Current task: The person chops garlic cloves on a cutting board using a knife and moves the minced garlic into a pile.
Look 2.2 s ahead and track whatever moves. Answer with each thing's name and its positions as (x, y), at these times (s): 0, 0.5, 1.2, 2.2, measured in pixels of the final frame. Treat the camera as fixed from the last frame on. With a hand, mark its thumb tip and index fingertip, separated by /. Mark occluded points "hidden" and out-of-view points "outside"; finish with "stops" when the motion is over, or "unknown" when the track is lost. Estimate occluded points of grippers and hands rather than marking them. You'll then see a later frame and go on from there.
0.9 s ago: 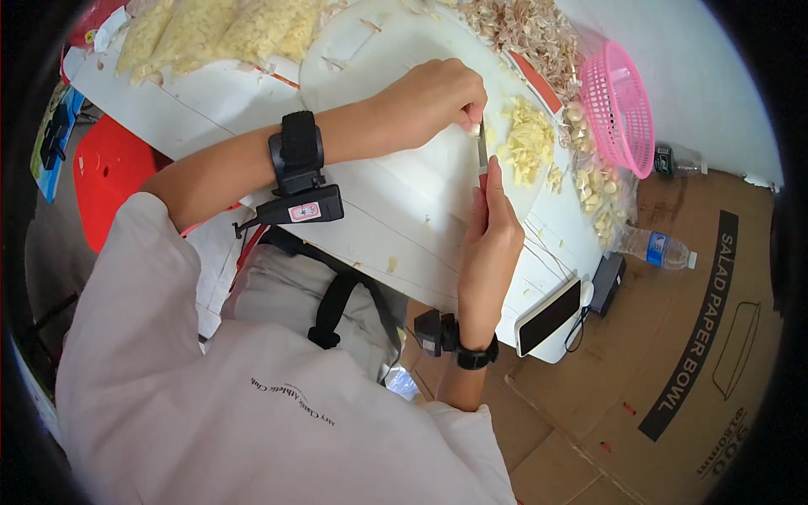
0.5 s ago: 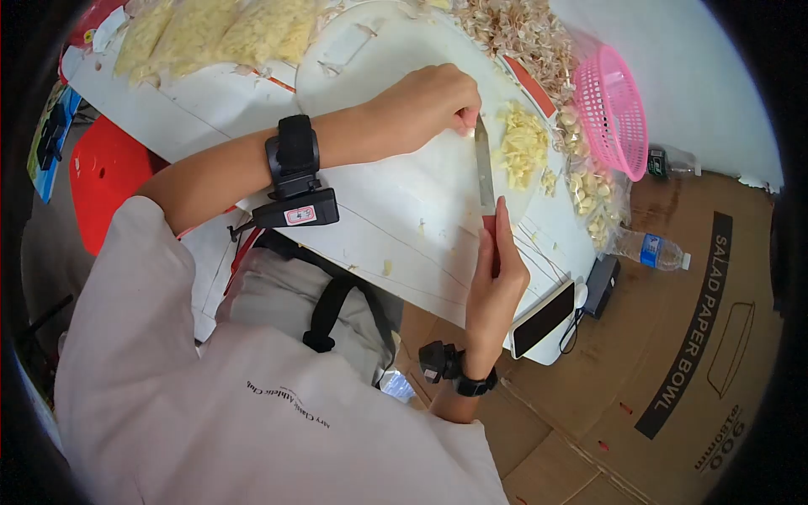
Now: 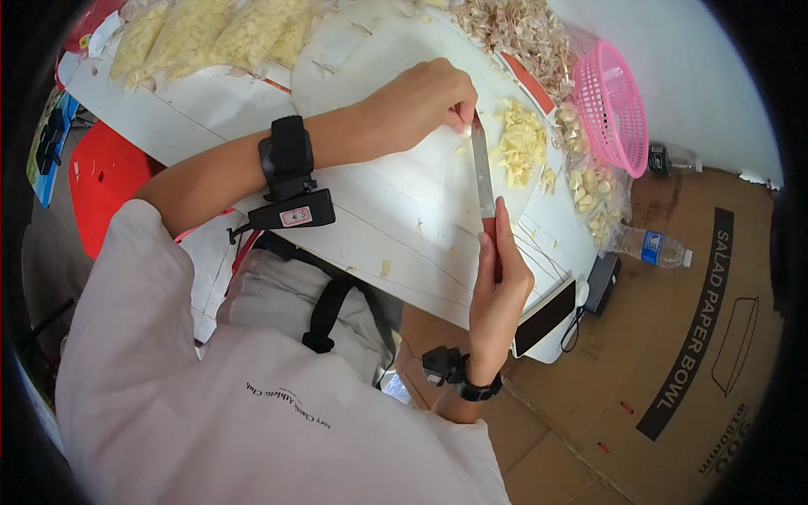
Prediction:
red-handled knife: (487, 205) (475, 176) (487, 201) (475, 184)
right hand: (487, 237)/(502, 199) (473, 202)/(488, 168) (486, 236)/(505, 197) (471, 209)/(491, 175)

